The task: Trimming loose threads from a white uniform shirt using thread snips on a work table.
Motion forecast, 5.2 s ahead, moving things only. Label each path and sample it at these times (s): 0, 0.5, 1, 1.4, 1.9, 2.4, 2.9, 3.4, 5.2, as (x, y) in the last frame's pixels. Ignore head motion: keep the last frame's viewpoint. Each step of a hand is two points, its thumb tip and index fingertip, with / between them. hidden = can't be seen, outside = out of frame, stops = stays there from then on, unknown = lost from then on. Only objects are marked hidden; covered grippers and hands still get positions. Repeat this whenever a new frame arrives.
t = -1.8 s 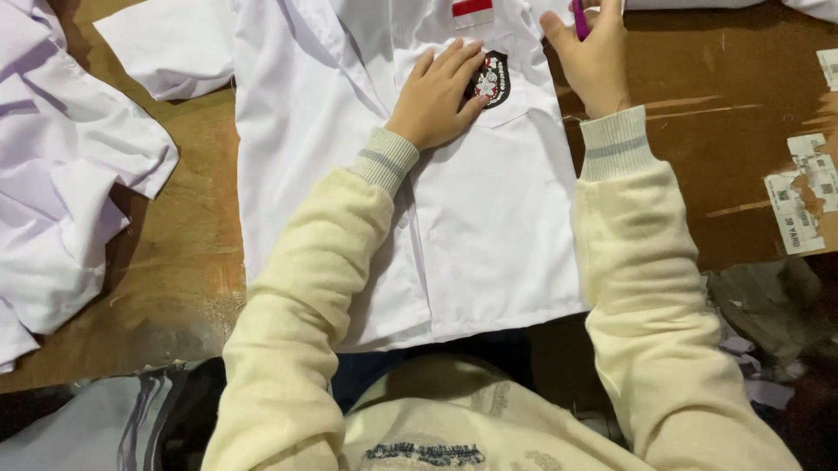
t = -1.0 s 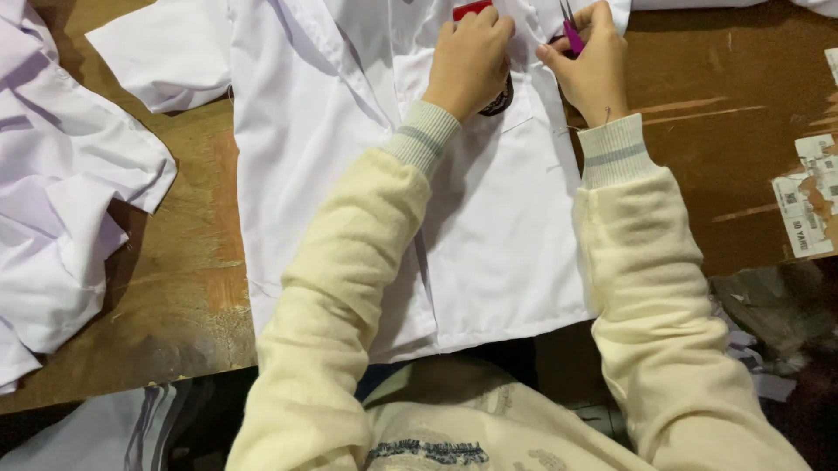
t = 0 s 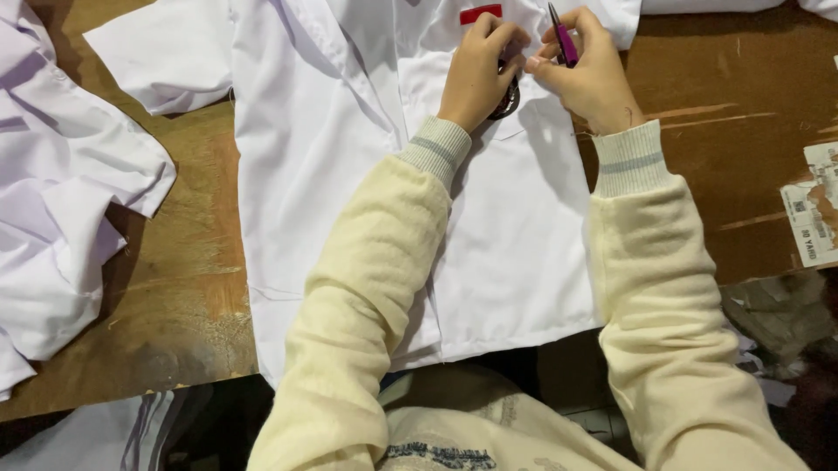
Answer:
purple thread snips: (563, 37) (567, 33) (550, 51) (543, 54) (552, 38) (550, 43) (540, 54) (535, 55) (564, 33)
left hand: (518, 58)/(521, 46) (508, 39)/(510, 38) (500, 23)/(500, 24) (497, 19)/(496, 22) (496, 21)/(495, 24) (493, 18)/(493, 22) (494, 16)/(493, 21) (498, 16)/(496, 21) (492, 56)/(497, 101)
right hand: (527, 61)/(548, 40) (542, 24)/(551, 36) (530, 62)/(545, 31) (525, 68)/(541, 44) (534, 40)/(550, 29) (529, 53)/(547, 34) (524, 69)/(538, 45) (521, 65)/(532, 49) (555, 23)/(566, 16)

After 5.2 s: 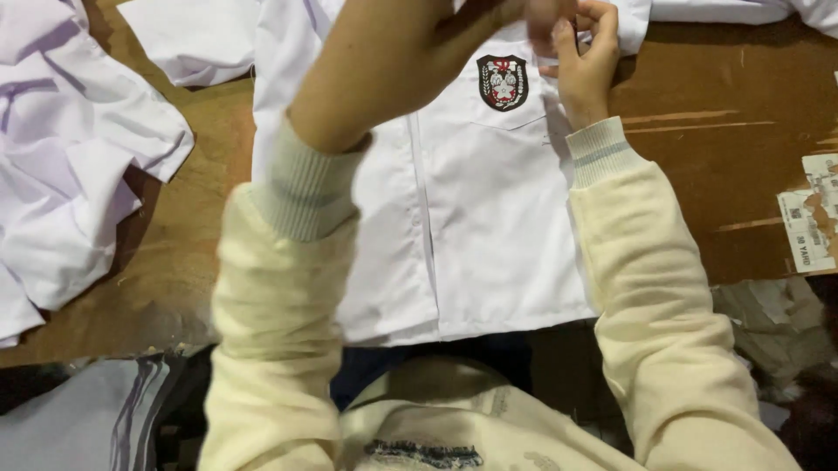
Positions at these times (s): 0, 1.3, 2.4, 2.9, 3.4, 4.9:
purple thread snips: (574, 26) (573, 21) (572, 22) (579, 26) (587, 37) (550, 53)
left hand: (497, 9)/(499, 54) (195, 374)/(202, 354) (228, 304)/(231, 289) (207, 381)/(210, 378) (199, 338)/(174, 331) (478, 64)/(468, 23)
right hand: (565, 17)/(576, 10) (563, 16)/(576, 9) (560, 15)/(575, 10) (566, 18)/(581, 12) (563, 16)/(574, 19) (527, 72)/(539, 54)

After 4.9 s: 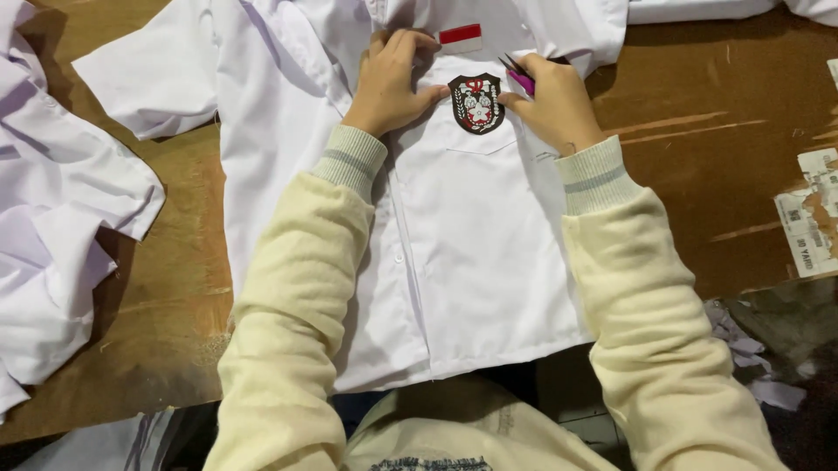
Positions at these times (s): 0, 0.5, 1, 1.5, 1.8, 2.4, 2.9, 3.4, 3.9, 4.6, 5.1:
purple thread snips: (520, 76) (519, 78) (520, 77) (486, 62) (474, 71) (465, 76) (467, 75) (466, 76) (466, 75) (467, 76) (491, 71)
left hand: (448, 91)/(433, 52) (445, 68)/(442, 64) (438, 60)/(433, 63) (432, 52)/(433, 56) (442, 64)/(442, 62) (440, 58)/(438, 66) (441, 56)/(437, 67) (440, 56)/(437, 67) (441, 56)/(439, 68) (439, 57)/(438, 67) (427, 42)/(428, 55)
right hand: (499, 97)/(509, 78) (498, 98)/(509, 77) (494, 95)/(509, 73) (470, 73)/(486, 48) (458, 81)/(470, 65) (451, 85)/(461, 69) (452, 87)/(462, 73) (452, 84)/(461, 73) (451, 82)/(461, 76) (452, 81)/(462, 78) (473, 62)/(469, 62)

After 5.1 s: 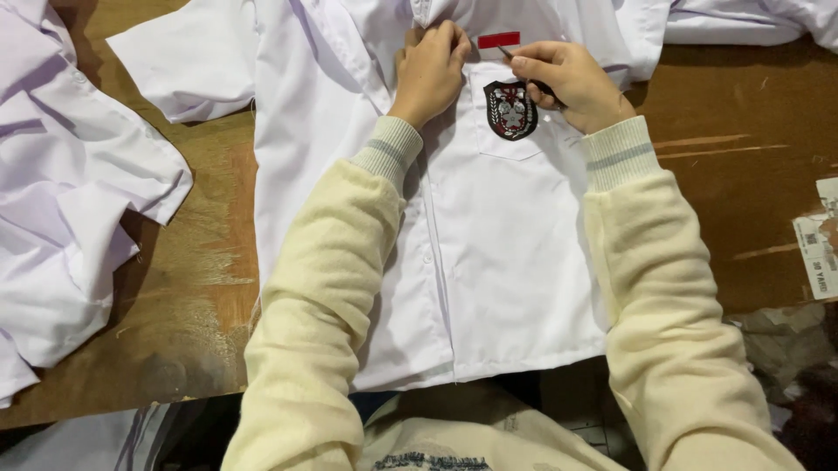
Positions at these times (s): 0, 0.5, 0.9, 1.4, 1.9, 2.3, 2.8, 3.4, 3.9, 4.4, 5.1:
purple thread snips: (528, 73) (544, 72) (608, 61) (622, 51) (637, 31) (676, 28) (667, 30) (661, 35) (656, 37) (643, 17) (574, 67)
left hand: (465, 40)/(464, 53) (371, 280)/(396, 287) (186, 429)/(202, 433) (171, 399)/(161, 387) (508, 76)/(500, 68) (538, 100)/(521, 34) (544, 113)/(510, 40) (534, 67)/(518, 53) (537, 66)/(531, 70) (534, 60)/(526, 68) (528, 58)/(528, 55)
right hand: (512, 63)/(506, 63) (530, 56)/(518, 59) (595, 14)/(616, 33) (617, 8)/(631, 20) (599, 35)/(631, 44) (621, 25)/(668, 7) (619, 47)/(653, 38) (615, 46)/(645, 40) (615, 43)/(644, 40) (632, 10)/(620, 11) (563, 72)/(568, 57)

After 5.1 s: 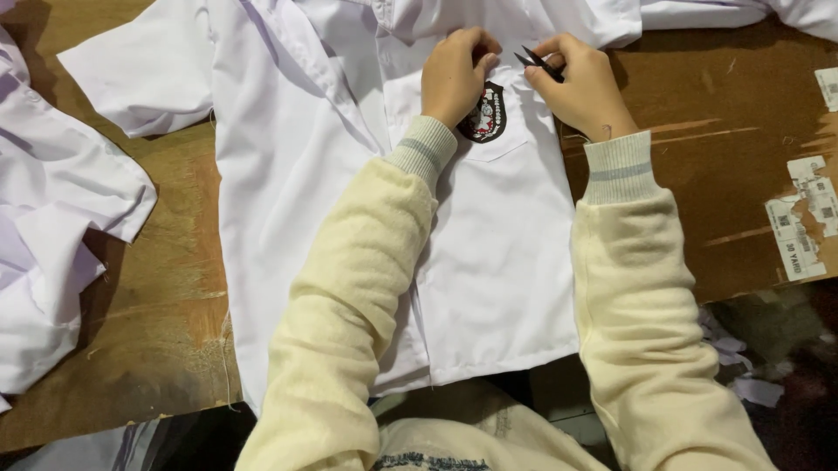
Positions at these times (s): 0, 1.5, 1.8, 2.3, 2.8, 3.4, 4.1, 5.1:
purple thread snips: (541, 64) (524, 72) (523, 74) (523, 74) (524, 75) (554, 70) (597, 62) (643, 47)
left hand: (496, 57)/(496, 53) (496, 54)/(498, 58) (498, 52)/(499, 59) (496, 54)/(499, 61) (490, 58)/(498, 62) (491, 20)/(478, 41) (164, 460)/(171, 470) (253, 416)/(256, 369)
right hand: (530, 70)/(535, 54) (517, 76)/(520, 73) (515, 78)/(520, 76) (515, 76)/(521, 79) (516, 75)/(519, 79) (528, 58)/(524, 58) (594, 19)/(598, 34) (652, 11)/(659, 24)

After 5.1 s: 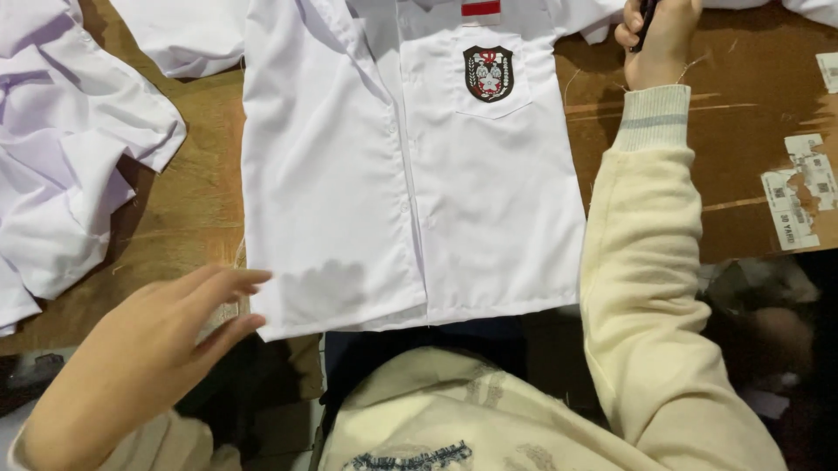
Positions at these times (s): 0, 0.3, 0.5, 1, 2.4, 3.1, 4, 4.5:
purple thread snips: (646, 18) (646, 15) (647, 8) (635, 16) (636, 20) (707, 9) (704, 8) (717, 1)
left hand: (260, 321)/(265, 284) (505, 126)/(513, 97) (560, 70)/(556, 64) (566, 71)/(566, 75) (200, 395)/(205, 375) (185, 356)/(182, 389) (493, 60)/outside (490, 60)/outside
right hand: outside outside outside outside outside outside/(689, 4) (657, 22)/(694, 1) outside

